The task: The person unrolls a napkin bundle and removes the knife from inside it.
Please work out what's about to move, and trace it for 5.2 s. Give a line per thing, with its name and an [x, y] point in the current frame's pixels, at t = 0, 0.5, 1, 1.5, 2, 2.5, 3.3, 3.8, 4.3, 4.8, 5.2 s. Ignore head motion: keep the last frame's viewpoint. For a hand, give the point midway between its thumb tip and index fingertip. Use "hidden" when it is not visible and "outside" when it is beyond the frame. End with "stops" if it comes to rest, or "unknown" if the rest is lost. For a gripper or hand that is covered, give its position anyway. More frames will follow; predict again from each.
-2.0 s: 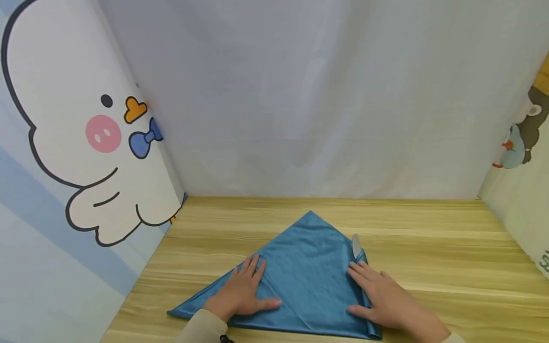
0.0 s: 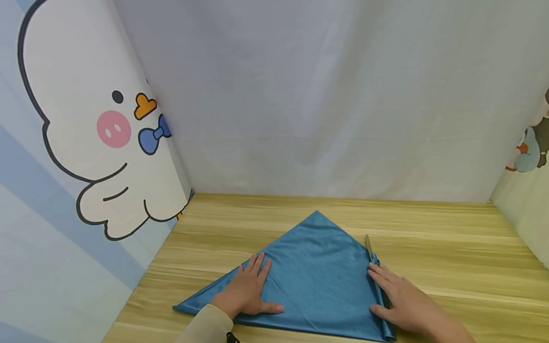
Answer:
blue cloth napkin: [307, 284] [309, 284] [308, 284] [295, 283] [293, 282] [295, 280] [298, 279] stops
silver table knife: [373, 260] [381, 264] [381, 264] [366, 263] [362, 263] [367, 262] [369, 262] stops

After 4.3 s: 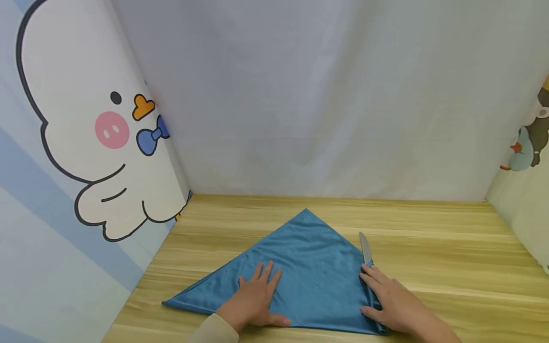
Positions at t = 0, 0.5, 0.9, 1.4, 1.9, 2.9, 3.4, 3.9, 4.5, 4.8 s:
silver table knife: [369, 261] [370, 261] [370, 262] [373, 262] [375, 262] [379, 263] [380, 267] [380, 266] [381, 266] [385, 266]
right hand: [349, 283] [353, 281] [356, 281] [360, 282] [363, 281] [369, 278] [375, 279] [366, 284] [366, 287] [372, 285]

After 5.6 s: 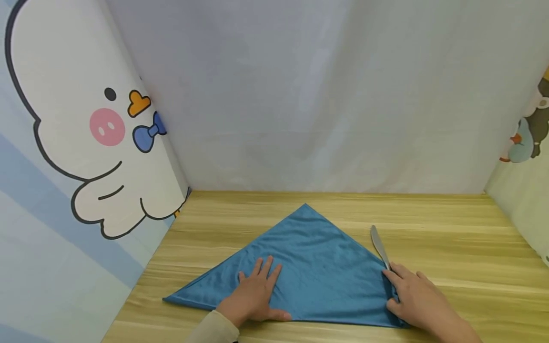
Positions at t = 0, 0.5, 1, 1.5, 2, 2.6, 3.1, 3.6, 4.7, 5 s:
silver table knife: [385, 259] [386, 259] [394, 260] [398, 261] stops
right hand: [376, 278] [380, 277] [384, 276] [387, 276] [386, 291] [387, 287] [390, 287] [392, 287] [393, 284] [395, 282]

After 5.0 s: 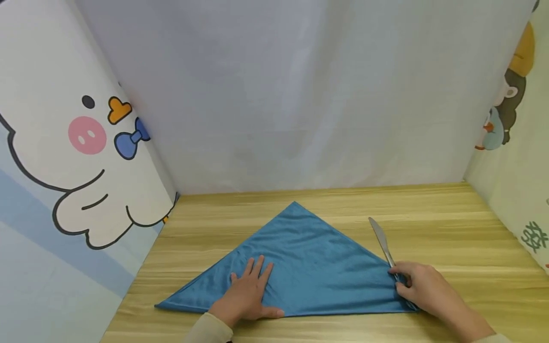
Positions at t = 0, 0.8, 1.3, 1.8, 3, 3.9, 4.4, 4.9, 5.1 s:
right hand: [382, 272] [385, 268] [390, 267] [393, 267] [416, 297] [432, 290] [417, 276] [391, 263] [391, 262]

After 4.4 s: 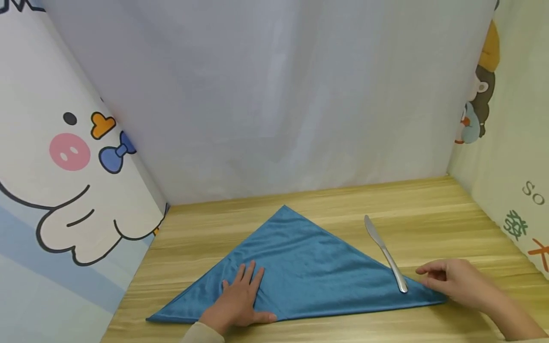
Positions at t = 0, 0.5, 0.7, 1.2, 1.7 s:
right hand: [405, 271] [380, 260] stops

